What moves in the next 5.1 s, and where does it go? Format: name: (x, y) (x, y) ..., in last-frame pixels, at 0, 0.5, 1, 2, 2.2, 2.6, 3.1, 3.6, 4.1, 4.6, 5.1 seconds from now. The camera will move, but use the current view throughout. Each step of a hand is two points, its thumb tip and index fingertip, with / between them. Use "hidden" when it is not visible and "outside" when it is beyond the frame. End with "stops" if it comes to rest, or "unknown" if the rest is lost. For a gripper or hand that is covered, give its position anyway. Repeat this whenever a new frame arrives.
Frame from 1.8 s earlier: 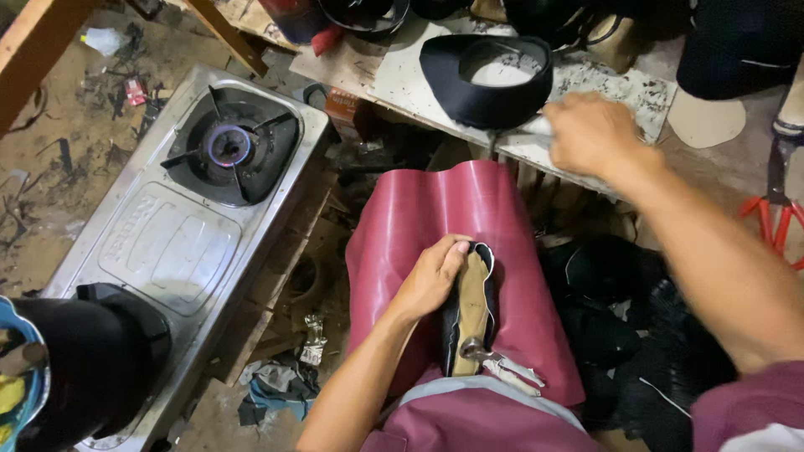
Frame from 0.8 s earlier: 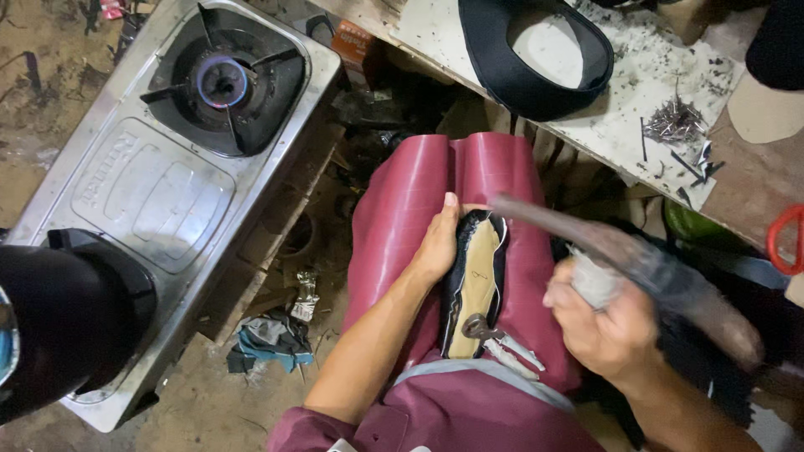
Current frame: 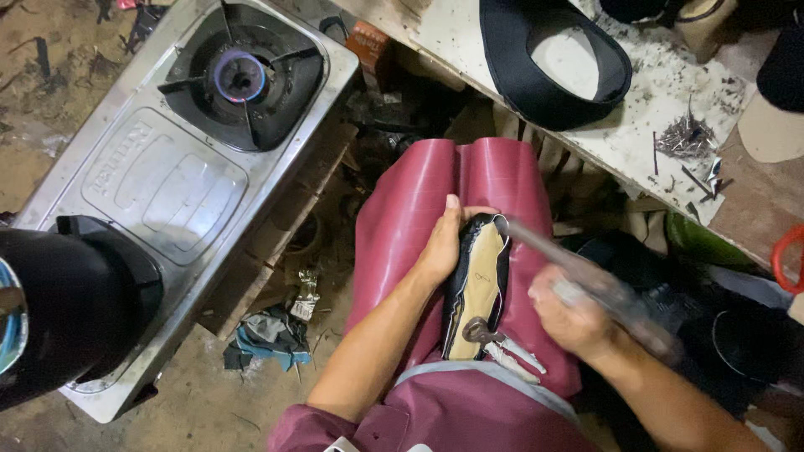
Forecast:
black shoe on a wooden last: (479, 285) (475, 292) (471, 284) (474, 288) (475, 289) (477, 288) (486, 312) (507, 352) (476, 335) (470, 305) (371, 223)
hammer with white wrapped handle: (575, 289) (523, 260) (549, 291) (544, 290) (545, 280) (640, 278) (617, 261) (621, 355) (771, 195) (773, 207) (773, 207)
pincers with white taped handles: (502, 348) (502, 348) (502, 348) (502, 348) (502, 348) (502, 348) (502, 348) (502, 348) (502, 348) (502, 348) (443, 332)
left hand: (450, 195)/(497, 215) (441, 190)/(501, 208) (439, 190)/(497, 207) (438, 187)/(500, 204) (439, 190)/(500, 205) (443, 190)/(503, 205) (491, 252)/(504, 245) (516, 316)/(533, 284) (481, 284)/(480, 254) (481, 288)/(472, 244) (397, 184)/(376, 137)
right hand: (523, 283)/(523, 261) (517, 284)/(521, 254) (506, 283)/(514, 261) (515, 294)/(529, 278) (515, 292)/(522, 262) (569, 274)/(573, 268) (589, 285)/(590, 257) (596, 383)/(591, 337) (753, 224)/(784, 192) (518, 354)/(514, 337) (454, 365)/(449, 324)

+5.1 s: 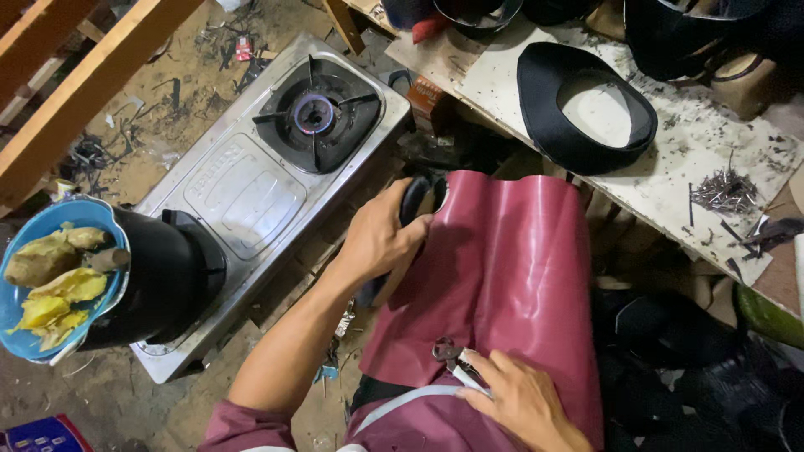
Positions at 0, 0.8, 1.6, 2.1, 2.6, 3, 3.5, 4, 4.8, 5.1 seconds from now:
black shoe on a wooden last: (404, 245) (323, 118) (515, 342) (521, 359) (496, 305) (473, 274) (486, 289) (488, 295) (486, 306) (484, 313)
pincers with white taped handles: (465, 367) (514, 324) (561, 374) (571, 378) (507, 340) (463, 305) (493, 353) (485, 339) (500, 378) (486, 390)
left hand: (430, 215)/(418, 175) (332, 144)/(327, 102) (523, 356)/(518, 305) (531, 374)/(528, 322) (516, 319)/(497, 263) (446, 267)/(465, 231) (472, 292)/(481, 257) (468, 299)/(482, 251) (475, 320)/(481, 275) (466, 324)/(476, 279)
right hand: (470, 397)/(469, 356) (516, 361)/(512, 336) (560, 397)/(542, 376) (593, 408)/(561, 345) (561, 352)/(549, 294) (516, 297)/(503, 257) (515, 349)/(509, 305) (530, 330)/(517, 280) (526, 373)/(516, 312) (512, 369)/(506, 314)

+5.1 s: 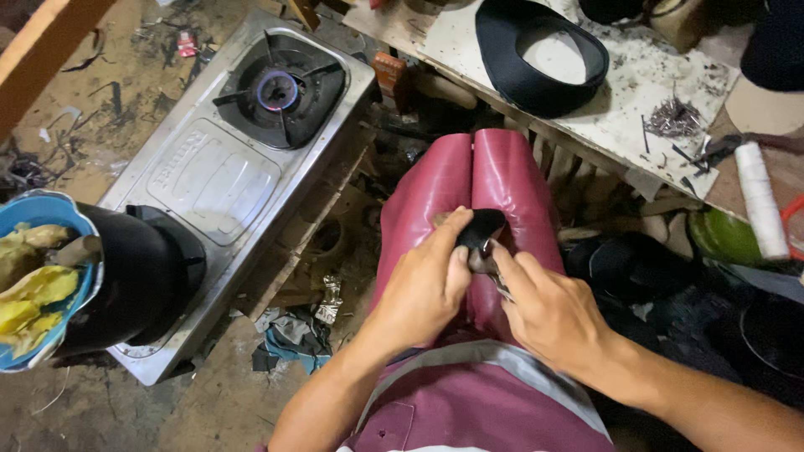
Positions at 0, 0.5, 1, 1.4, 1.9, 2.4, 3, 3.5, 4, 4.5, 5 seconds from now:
black shoe on a wooden last: (479, 239) (474, 243) (475, 249) (474, 255) (471, 259) (470, 262) (468, 262) (459, 259) (451, 257) (455, 281) (484, 261)
hammer with white wrapped handle: (755, 180) (755, 180) (755, 180) (755, 180) (755, 180) (755, 180) (755, 180) (755, 180) (755, 180) (755, 180) (753, 155)
pincers with white taped handles: (499, 279) (496, 302) (491, 315) (486, 327) (477, 331) (486, 340) (487, 353) (470, 332) (463, 316) (502, 344) (502, 344)
left hand: (463, 252)/(466, 210) (455, 270)/(461, 229) (459, 288)/(461, 244) (457, 296)/(459, 254) (447, 298)/(451, 259) (446, 313)/(450, 273) (445, 313)/(447, 276) (437, 296)/(437, 272) (418, 279)/(425, 260) (441, 223)/(433, 233) (476, 179)/(481, 187)
right hand: (509, 293)/(497, 241) (498, 319)/(489, 269) (496, 333)/(489, 280) (489, 344)/(483, 295) (485, 347)/(477, 296) (486, 352)/(474, 323) (487, 355)/(471, 362) (466, 340)/(470, 338) (455, 322)/(465, 321) (636, 224)/(663, 211) (742, 184)/(766, 164)

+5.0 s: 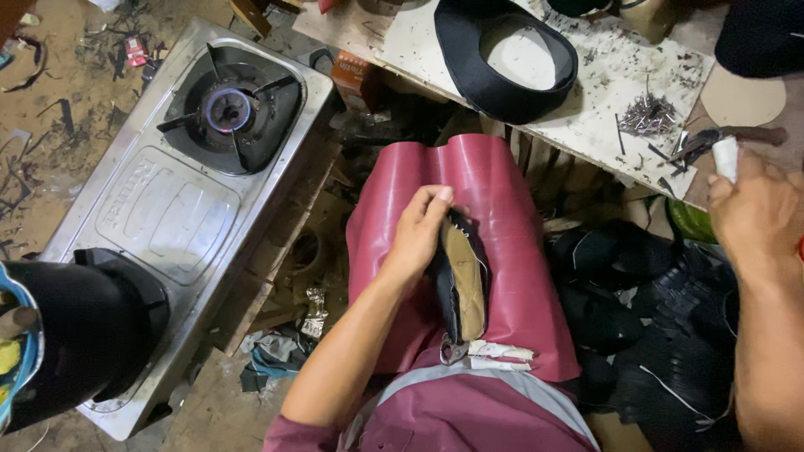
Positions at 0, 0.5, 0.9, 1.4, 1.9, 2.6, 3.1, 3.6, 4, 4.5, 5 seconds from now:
black shoe on a wooden last: (461, 276) (462, 271) (462, 275) (462, 269) (462, 269) (461, 270) (460, 271) (463, 276) (469, 291) (474, 301) (465, 295)
hammer with white wrapped handle: (726, 158) (532, 201) (501, 234) (548, 155) (529, 138) outside (437, 146) (497, 212) (553, 228) (471, 228) (535, 229)
left hand: (446, 193)/(454, 198) (467, 185)/(472, 197) (466, 191)/(473, 198) (443, 183)/(472, 202) (432, 179)/(470, 198) (429, 181)/(474, 200) (430, 180)/(474, 196) (451, 198)/(474, 204) (470, 250)/(481, 239) (482, 262)/(480, 254) (465, 259)/(469, 242)
right hand: (717, 177)/(740, 156) (558, 263)/(580, 238) (500, 290)/(497, 266) (573, 266)/(567, 241) (584, 273)/(595, 229) (551, 202)/(542, 184) (499, 228)/(508, 216) (525, 265)/(532, 247) (579, 295)/(578, 267) (552, 303)/(539, 252) (564, 286)/(555, 251)

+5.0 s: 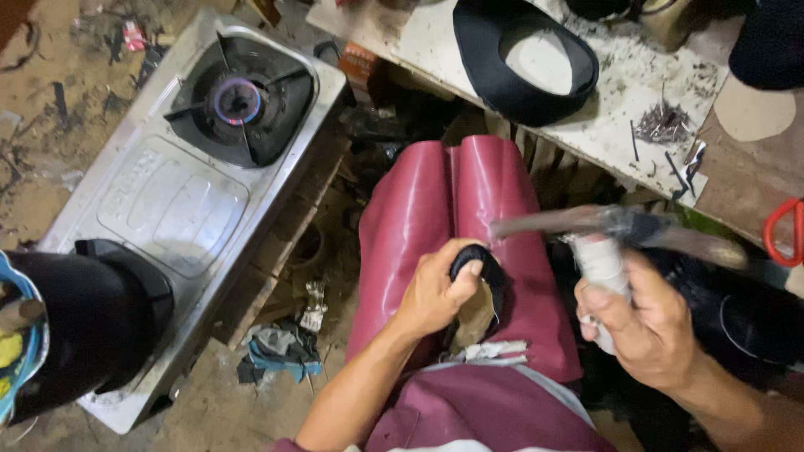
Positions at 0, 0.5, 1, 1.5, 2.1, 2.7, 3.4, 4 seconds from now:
black shoe on a wooden last: (476, 301) (464, 286) (469, 272) (471, 272) (470, 272) (470, 271) (470, 271) (462, 275)
hammer with white wrapped handle: (602, 264) (559, 264) (512, 224) (547, 202) (530, 219) (524, 239) (584, 256) (749, 220)
left hand: (478, 266)/(481, 248) (446, 223)/(473, 214) (448, 170)/(492, 191) (450, 176)/(488, 194) (455, 178)/(492, 200) (457, 176)/(491, 193) (461, 178)/(492, 190) (450, 213)/(464, 221)
right hand: (576, 296)/(567, 260) (543, 286)/(540, 254) (511, 252)/(526, 237) (534, 240)/(534, 223) (528, 258)/(532, 242) (524, 277)/(531, 265) (574, 280)/(592, 258) (651, 248)/(664, 236)

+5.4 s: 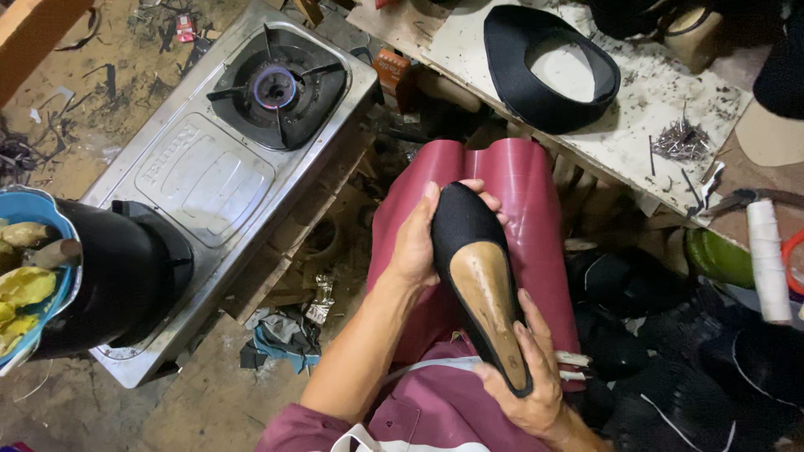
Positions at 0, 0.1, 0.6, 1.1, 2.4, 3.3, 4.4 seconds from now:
black shoe on a wooden last: (480, 284) (474, 283) (494, 315) (501, 315) (504, 307) (469, 287) (535, 313)
pincers with white taped handles: (568, 365) (568, 365) (568, 365) (568, 365) (568, 365) (531, 367) (604, 368)
left hand: (429, 182)/(480, 183) (429, 181)/(475, 185) (468, 331)/(482, 234) (501, 348)/(509, 251) (497, 320)/(510, 258) (479, 264)/(470, 214) (525, 343)/(542, 269)
right hand: (477, 371)/(519, 330) (475, 385)/(521, 342) (492, 342)/(512, 249) (526, 333)/(523, 263) (505, 324)/(502, 285) (532, 389)/(520, 343) (570, 357)/(561, 364)

